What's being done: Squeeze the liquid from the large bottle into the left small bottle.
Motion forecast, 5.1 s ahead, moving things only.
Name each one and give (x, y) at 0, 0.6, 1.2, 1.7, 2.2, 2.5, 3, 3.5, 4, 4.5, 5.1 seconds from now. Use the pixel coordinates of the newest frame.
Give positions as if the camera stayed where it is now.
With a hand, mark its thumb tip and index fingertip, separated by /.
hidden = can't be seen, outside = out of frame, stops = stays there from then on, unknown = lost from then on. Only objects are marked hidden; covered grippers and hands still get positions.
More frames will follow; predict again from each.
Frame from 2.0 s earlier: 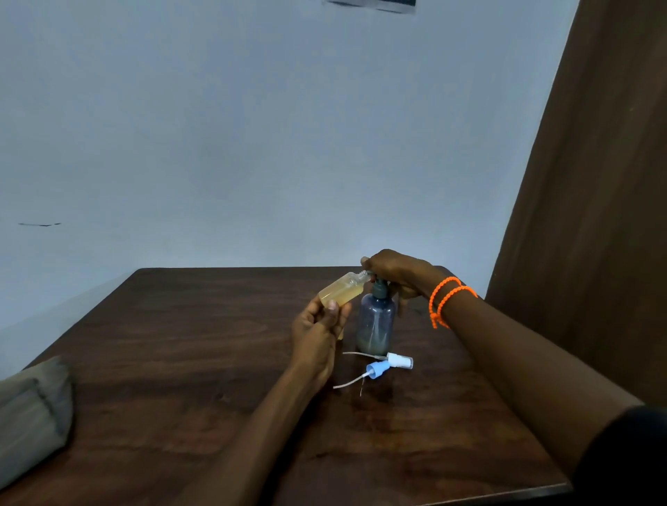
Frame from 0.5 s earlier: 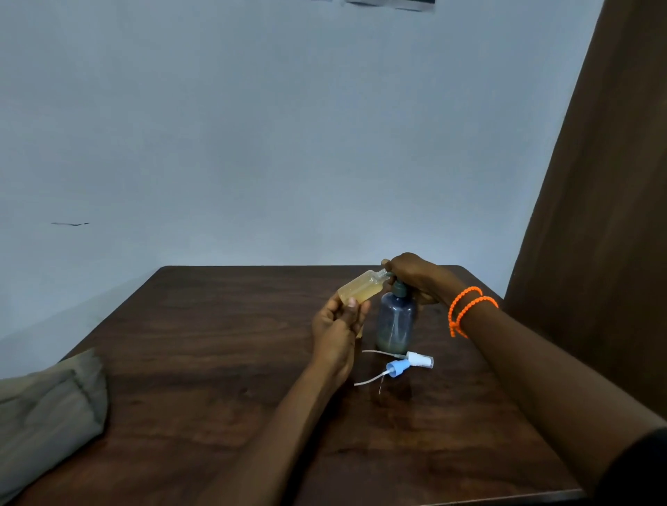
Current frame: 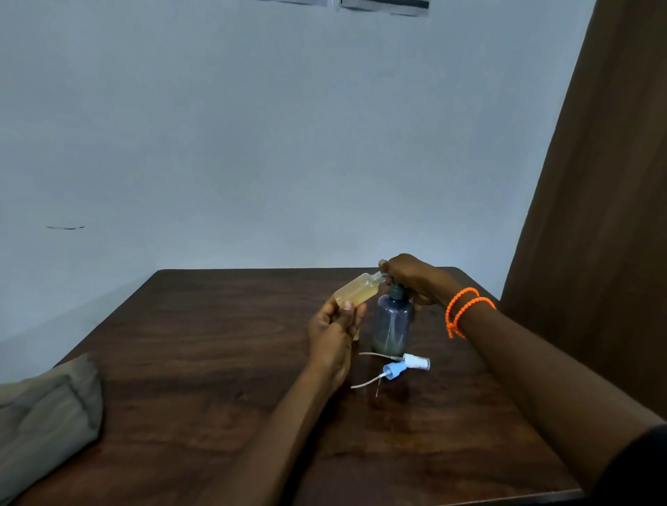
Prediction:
right hand: (382, 267)/(384, 276) (382, 271)/(380, 280) (379, 265)/(384, 277) (379, 264)/(385, 276) (384, 272)/(383, 276) (379, 263)/(384, 274) (380, 268)/(382, 275) (381, 268)/(383, 277) (379, 264)/(383, 276) (382, 269)/(382, 278) (381, 225)/(386, 258)

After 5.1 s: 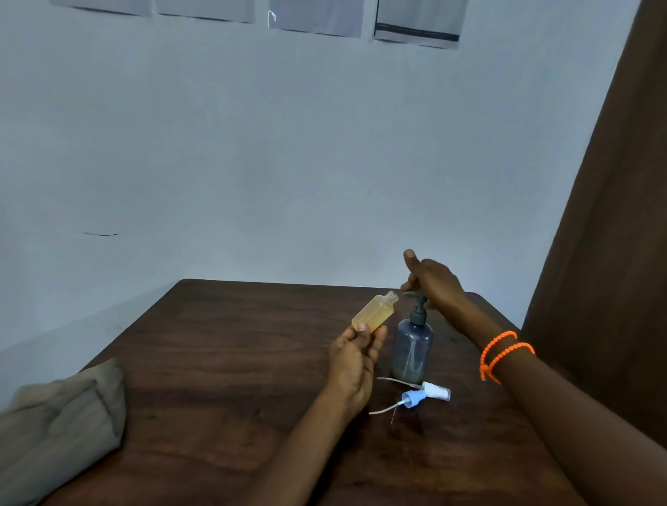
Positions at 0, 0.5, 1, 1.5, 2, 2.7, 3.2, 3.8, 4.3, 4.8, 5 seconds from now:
wider small clear bottle: (374, 313) (369, 310) (375, 325) (385, 325) (389, 319) (390, 322) (389, 322) (389, 323) (389, 322) (384, 330) (387, 336)
left hand: (365, 324)/(373, 318) (360, 320)/(371, 317) (388, 331)/(372, 313) (395, 333)/(380, 309) (397, 328)/(384, 306) (402, 328)/(388, 309) (399, 329)/(386, 309) (399, 330)/(387, 309) (399, 329)/(386, 310) (395, 338)/(381, 326) (400, 346)/(386, 335)
right hand: (405, 250)/(408, 283) (374, 313)/(373, 292) (382, 322)/(374, 301) (400, 280)/(399, 293) (395, 285)/(396, 296) (399, 292)/(400, 306) (393, 288)/(400, 305) (395, 288)/(398, 307) (396, 283)/(402, 305) (430, 259)/(439, 274) (428, 354)/(422, 353)

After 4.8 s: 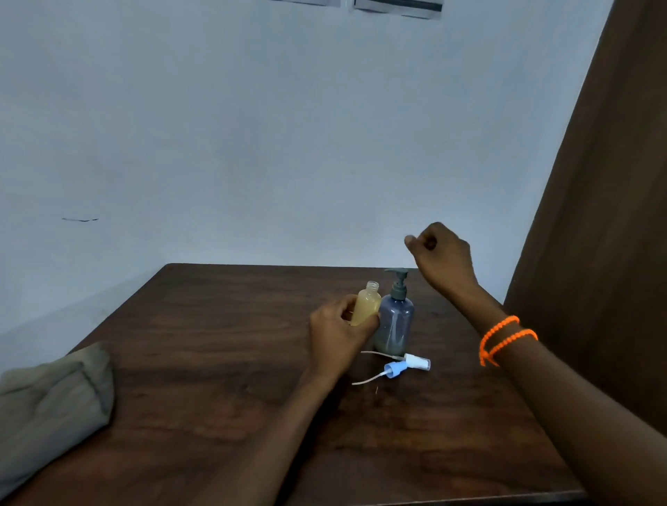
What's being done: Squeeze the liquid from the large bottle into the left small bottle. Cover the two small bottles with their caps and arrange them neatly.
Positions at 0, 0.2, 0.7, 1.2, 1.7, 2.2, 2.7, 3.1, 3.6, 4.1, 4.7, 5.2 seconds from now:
wider small clear bottle: (366, 306) (369, 311) (325, 347) (321, 350) (320, 350) (321, 353) (320, 353) (301, 331) stops
slimmer small clear bottle: hidden hidden (352, 332) (352, 332) (352, 332) (352, 332) (352, 332) (352, 332) (362, 322) (362, 316) (348, 344) (347, 344)
blue spray cap with tube: (394, 368) (394, 368) (393, 357) (349, 290) (336, 287) (324, 316) (323, 316) (302, 305) stops
white spray cap with tube: (416, 362) (416, 362) (416, 362) (416, 362) (416, 362) (416, 362) (416, 362) (416, 362) (397, 365) (446, 323) (376, 295) (350, 320)
left hand: (377, 313)/(364, 302) (381, 320)/(368, 310) (336, 356)/(325, 342) (335, 361)/(325, 348) (334, 360)/(320, 349) (333, 358)/(320, 349) (333, 358)/(321, 351) (313, 329)/(302, 338) (369, 340)/(363, 318) (369, 314)/(362, 320) (357, 348)/(346, 347) (359, 349)/(349, 348)
right hand: (410, 235)/(419, 250) (408, 327)/(402, 326) (389, 367)/(383, 356) (344, 309)/(341, 298) (333, 306)/(328, 294) (308, 336)/(332, 324) (308, 334)/(334, 325) (401, 334)/(421, 332) (406, 379)/(404, 369) (459, 328)/(455, 316) (387, 292)/(378, 287) (352, 312)/(362, 316)

